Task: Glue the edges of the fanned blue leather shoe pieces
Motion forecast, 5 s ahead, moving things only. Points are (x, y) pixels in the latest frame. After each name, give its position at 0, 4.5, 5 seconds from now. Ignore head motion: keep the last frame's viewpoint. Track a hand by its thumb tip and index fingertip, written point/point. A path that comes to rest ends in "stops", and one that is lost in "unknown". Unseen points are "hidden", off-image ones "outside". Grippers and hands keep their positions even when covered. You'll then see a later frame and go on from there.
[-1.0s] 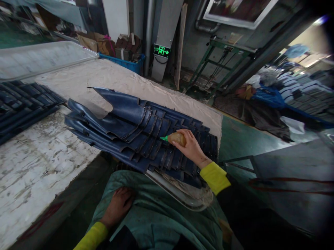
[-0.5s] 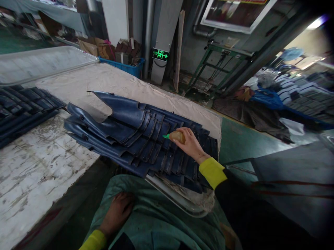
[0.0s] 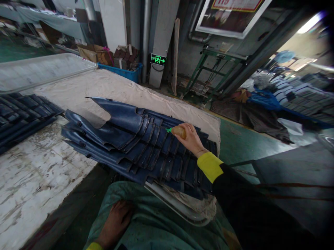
right hand: (176, 135)/(178, 126) (289, 186)/(292, 185) (302, 203)/(308, 207)

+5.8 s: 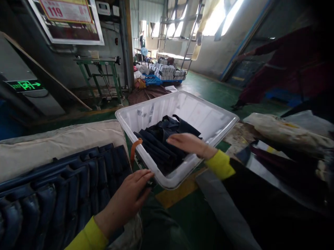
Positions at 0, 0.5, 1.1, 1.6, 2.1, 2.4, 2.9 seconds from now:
bunch of blue leather shoe pieces: (158, 147) (154, 145) (152, 146) (155, 140) (152, 144) (152, 140) (154, 137)
left hand: (149, 188)/(156, 175) (170, 183)/(167, 173) (171, 184)/(167, 173) (172, 182)/(168, 172) (172, 186)/(168, 173) (174, 186)/(168, 174) (172, 183)/(169, 173)
right hand: (167, 143)/(171, 146) (160, 148)/(162, 143) (153, 158)/(150, 144) (162, 144)/(164, 136) (154, 161)/(152, 147) (157, 151)/(159, 140) (162, 138)/(163, 136)

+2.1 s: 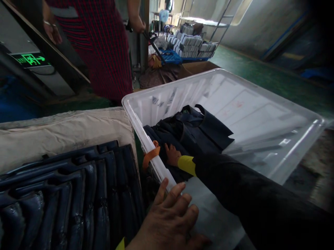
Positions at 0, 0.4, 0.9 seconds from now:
bunch of blue leather shoe pieces: (167, 142) (167, 138) (170, 134)
right hand: (167, 163)/(165, 144) (171, 150)/(174, 136) (179, 135)/(180, 132)

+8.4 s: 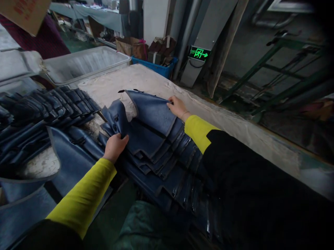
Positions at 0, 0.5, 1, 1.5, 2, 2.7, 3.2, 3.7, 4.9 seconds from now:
bunch of blue leather shoe pieces: (145, 125) (145, 122) (151, 120) (146, 122) (139, 122) (139, 122) (139, 122) hidden hidden
bunch of blue leather shoe pieces: (53, 189) (53, 189) (53, 189) (53, 189) (53, 208) (70, 185) (64, 181) outside (132, 109)
left hand: (128, 135)/(125, 140) (129, 132)/(124, 136) (132, 127)/(125, 131) (32, 170)/(33, 170) outside (28, 220)/(24, 225) (25, 214)/(32, 206) outside (119, 119)/(119, 117)
right hand: (168, 103)/(168, 101) (168, 103)/(169, 103) (168, 106)/(171, 106) (128, 124)/(125, 122) (89, 171)/(95, 168) (98, 151)/(101, 149) (97, 153)/(95, 145) (88, 78)/(71, 69) (155, 92)/(153, 91)

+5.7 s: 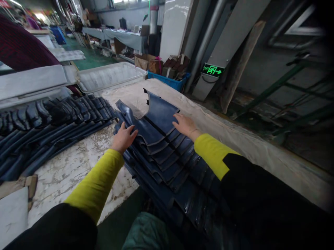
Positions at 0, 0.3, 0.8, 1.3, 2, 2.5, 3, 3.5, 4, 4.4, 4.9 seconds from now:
glue bottle with green nozzle: outside outside outside outside (154, 244) (273, 224) (232, 134) (220, 120) (204, 117) (197, 116) (197, 117)
left hand: (137, 133)/(135, 128) (69, 206)/(71, 189) unknown
right hand: (174, 124)/(173, 118) (187, 161)/(181, 154) (189, 232)/(179, 208) outside/(190, 237) outside/(171, 214) (281, 199)/(261, 177) (225, 126)/(235, 112) (213, 115)/(223, 102) (200, 117)/(208, 106) (193, 116)/(202, 108) (193, 116)/(201, 109)

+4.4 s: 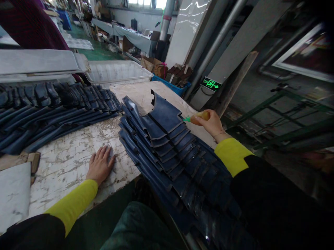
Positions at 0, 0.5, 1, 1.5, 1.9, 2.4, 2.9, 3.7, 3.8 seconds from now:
glue bottle with green nozzle: (200, 117) (199, 118) (196, 123) (188, 128) (184, 131) (181, 134) (177, 139) (173, 144) (173, 144)
right hand: (195, 118)/(203, 112) (195, 118)/(203, 113) (192, 122)/(199, 117) (185, 128)/(191, 122) (181, 131)/(187, 126) (179, 133)/(185, 129) (175, 136)/(180, 133) (173, 139)/(175, 138) (172, 139)/(175, 138)

